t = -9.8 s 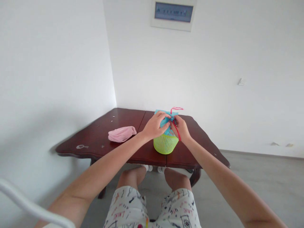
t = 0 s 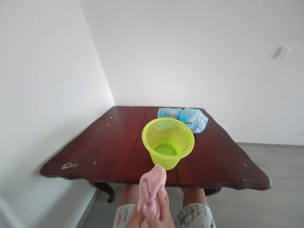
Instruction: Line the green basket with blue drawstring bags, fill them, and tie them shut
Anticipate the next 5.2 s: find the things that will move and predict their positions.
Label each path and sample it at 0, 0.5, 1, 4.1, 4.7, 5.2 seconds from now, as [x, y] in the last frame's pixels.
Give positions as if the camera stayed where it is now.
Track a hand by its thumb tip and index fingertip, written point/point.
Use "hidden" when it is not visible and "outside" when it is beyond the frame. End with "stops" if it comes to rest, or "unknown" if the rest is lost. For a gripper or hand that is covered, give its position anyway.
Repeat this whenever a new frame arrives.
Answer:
green plastic basket: [168, 143] [168, 143] [165, 145] [170, 141] [169, 136] [169, 136]
pink cloth: [152, 190] [172, 156] [157, 152] [167, 139] [166, 111] [123, 131]
right hand: [139, 218]/[152, 188] [172, 157]/[174, 139] [148, 143]/[152, 146] [159, 136]/[157, 135] [176, 116]/[177, 107] [128, 143]/[122, 129]

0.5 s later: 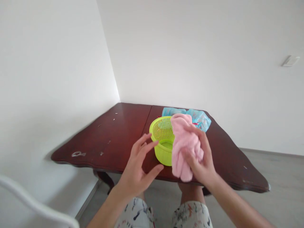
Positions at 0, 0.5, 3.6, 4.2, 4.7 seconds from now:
green plastic basket: [165, 141] [172, 141] [176, 138] [175, 133] [175, 133]
pink cloth: [185, 146] [166, 145] [173, 136] [180, 108] [137, 124]
left hand: [162, 168]/[159, 145] [171, 153]/[157, 134] [174, 146]/[160, 134] [177, 148]/[161, 123] [141, 135]/[133, 125]
right hand: [181, 150]/[182, 135] [156, 138]/[160, 141] [165, 133]/[164, 132] [186, 115]/[188, 106] [141, 135]/[137, 122]

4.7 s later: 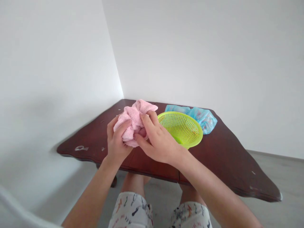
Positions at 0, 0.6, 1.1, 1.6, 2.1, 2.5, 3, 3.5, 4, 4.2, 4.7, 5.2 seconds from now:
blue drawstring bag with red cords: [203, 120] [203, 120] [203, 120] [203, 120] [204, 120] [224, 141] [228, 153] [234, 175] [232, 171] [231, 170] [227, 169] [224, 167]
left hand: [138, 133]/[129, 122] [131, 122]/[137, 113] [138, 128]/[137, 118] [141, 126]/[137, 117] [139, 126]/[138, 117] [138, 125]/[139, 120] [152, 152]/[155, 150] [217, 181]/[211, 179] [206, 156]/[201, 160] [205, 157]/[200, 161] [214, 167]/[203, 172] [210, 167]/[205, 171]
right hand: [138, 134]/[134, 120] [199, 186]/[194, 183] [212, 155]/[212, 153] [198, 135]/[194, 128] [215, 123]/[217, 125] [244, 131]/[250, 137] unknown

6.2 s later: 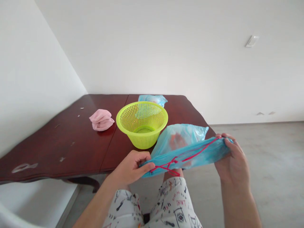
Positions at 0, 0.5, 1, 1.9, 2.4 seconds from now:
blue drawstring bag with red cords: [183, 147] [179, 146] [191, 150] [198, 140] [200, 124]
orange and white wrapper: [178, 142] [181, 148] [186, 150] [194, 153] [197, 140]
left hand: [155, 162]/[147, 170] [135, 139]/[135, 149] [183, 163]/[190, 155] [178, 124]/[176, 120] [186, 107]/[183, 99]
right hand: [225, 137]/[223, 136] [217, 144]/[225, 138] [208, 134]/[212, 135] [260, 141]/[266, 139] [263, 126]/[273, 125]

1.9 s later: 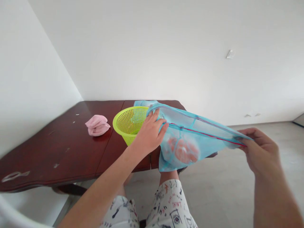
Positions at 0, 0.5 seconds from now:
blue drawstring bag with red cords: [185, 138] [186, 124]
orange and white wrapper: [183, 150] [185, 138]
left hand: [167, 124]/[167, 122] [174, 110]/[172, 103]
right hand: [235, 136]/[239, 134] [234, 123]/[242, 122]

